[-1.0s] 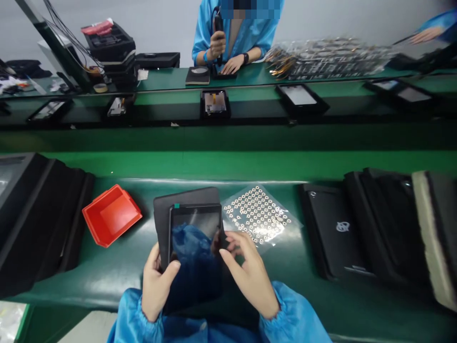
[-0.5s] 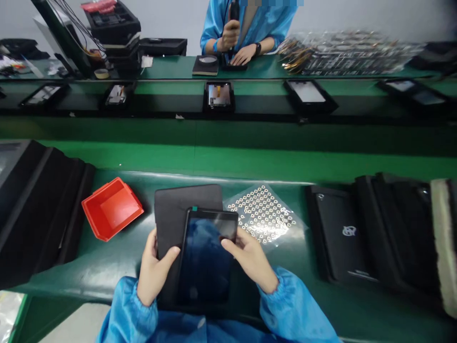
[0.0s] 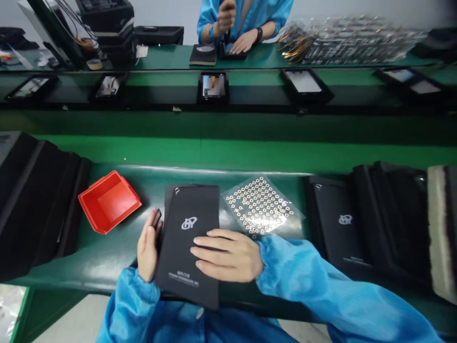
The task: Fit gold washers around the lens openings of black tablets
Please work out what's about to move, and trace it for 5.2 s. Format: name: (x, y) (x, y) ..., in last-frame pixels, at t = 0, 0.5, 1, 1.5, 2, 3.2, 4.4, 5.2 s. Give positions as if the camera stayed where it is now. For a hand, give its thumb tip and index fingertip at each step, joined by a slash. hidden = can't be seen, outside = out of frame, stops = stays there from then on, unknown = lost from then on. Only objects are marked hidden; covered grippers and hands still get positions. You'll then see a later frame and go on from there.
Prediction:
black tablet: (189, 246) (195, 246) (211, 251) (209, 252) (211, 253) (222, 252) stops
black foam pad: (188, 236) (193, 238) (210, 242) (208, 243) (211, 245) (219, 241) stops
right hand: (207, 268)/(199, 272) (224, 272)/(224, 242) (297, 194)/(288, 191) (290, 202)/(286, 200) (314, 189)/(313, 191) (193, 282)/(188, 257) (195, 273)/(191, 256) (200, 271)/(194, 261)

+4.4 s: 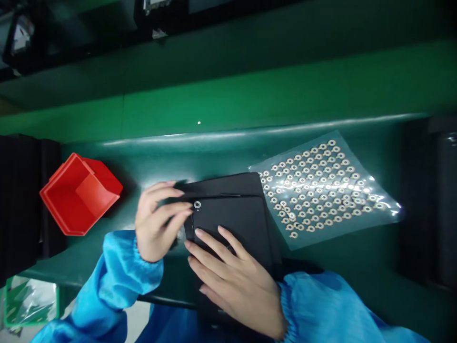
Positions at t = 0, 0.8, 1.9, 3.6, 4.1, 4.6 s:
small black putty blob: (191, 207) hidden (213, 253) (204, 207) (198, 207) (207, 251)
right hand: (196, 282)/(190, 260) (203, 280)/(195, 264) (217, 251)/(211, 251) (207, 209)/(200, 208) (198, 205)/(200, 217) (204, 250)/(206, 235)

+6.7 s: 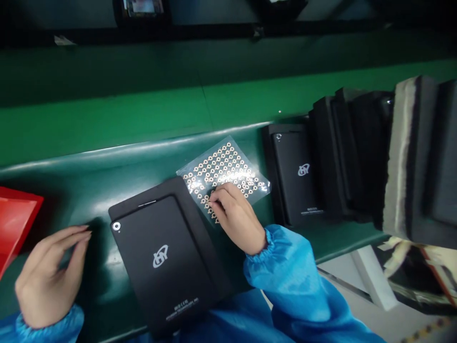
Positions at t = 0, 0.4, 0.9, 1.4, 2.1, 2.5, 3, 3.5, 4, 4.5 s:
gold washer: hidden hidden (217, 204) outside outside outside outside (93, 280) (110, 232) (114, 232)
left hand: (91, 240)/(88, 232) (137, 300)/(124, 268) (159, 294)/(162, 276) (178, 327)/(176, 342) outside outside outside (49, 274)/(39, 267) (122, 258)/(128, 237) (123, 258)/(127, 237)
right hand: (215, 199)/(209, 205) (212, 201)/(208, 207) (218, 204)/(219, 210) (197, 340)/(185, 328) outside outside (103, 335)/outside (109, 274)/(108, 272) (121, 225)/(118, 233) (124, 222)/(114, 224)

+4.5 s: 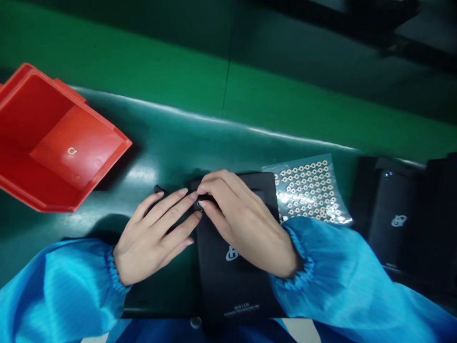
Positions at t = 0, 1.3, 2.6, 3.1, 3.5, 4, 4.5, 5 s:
black tablet: (234, 257) (263, 283) outside stops
black foam pad: (237, 245) (282, 269) outside stops
black tablet: hidden hidden outside (368, 304) (232, 265) (235, 256) stops
black foam pad with cream edge: hidden hidden outside (318, 276) (217, 258) (218, 248) stops
small black putty blob: (158, 189) (158, 189) (158, 189) (158, 189) (159, 186) (254, 296) (233, 240) (218, 202)
gold washer: (198, 204) (226, 192) hidden hidden outside stops
left hand: (190, 234)/(200, 214) (199, 320)/(189, 265) outside outside/(327, 308) (156, 196)/(162, 187) (247, 281)/(249, 274) (186, 223)/(181, 255) (210, 207)/(217, 197)
right hand: (210, 196)/(196, 195) outside/(300, 272) outside unknown

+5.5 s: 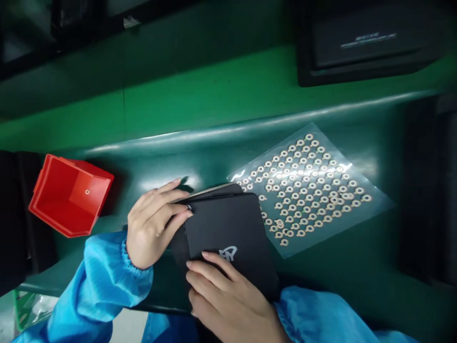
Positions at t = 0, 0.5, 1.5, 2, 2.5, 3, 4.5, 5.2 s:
small black putty blob: (190, 209) (188, 206) (163, 203) (153, 202) (150, 204) stops
gold washer: hidden hidden hidden hidden (254, 188) (235, 274) (190, 209) (192, 210)
left hand: (188, 212)/(188, 211) (181, 209)/(189, 209) (189, 216)/(193, 210) (151, 205)/(151, 201) (153, 222)/(157, 211) (197, 283)/(212, 288) unknown
right hand: (190, 293)/(192, 295) (188, 292)/(191, 293) (186, 299)/(191, 294) (284, 201)/(268, 199) (265, 191)/(263, 199) (245, 296)/(234, 307) (187, 204)/(183, 213) (191, 203)/(185, 212)

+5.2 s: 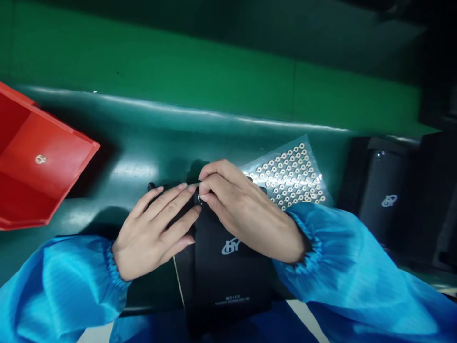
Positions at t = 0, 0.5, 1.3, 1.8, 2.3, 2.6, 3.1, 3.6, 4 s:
black tablet: (232, 252) (232, 252) (232, 252) (244, 262) outside outside stops
black foam pad with cream edge: (220, 250) (220, 250) (220, 250) (227, 254) outside outside stops
black tablet: outside outside outside outside outside outside outside (286, 265) (216, 266)
black foam pad: outside outside outside outside outside outside outside (282, 252) (226, 258)
small black putty blob: (151, 187) (151, 187) (151, 187) (151, 187) (151, 187) (151, 187) (151, 187) (188, 204) (142, 186)
gold washer: (200, 198) (199, 198) (200, 198) (211, 182) hidden hidden hidden hidden hidden
left hand: (193, 233)/(200, 208) (193, 235)/(199, 208) (183, 271)/(177, 232) (190, 307)/(169, 258) (309, 83)/(224, 50) outside unknown
right hand: (211, 189)/(201, 199) (206, 189)/(197, 194) (272, 269)/(272, 245) (276, 292)/(285, 257) outside outside outside (299, 279)/(290, 225) (270, 272)/(274, 233)

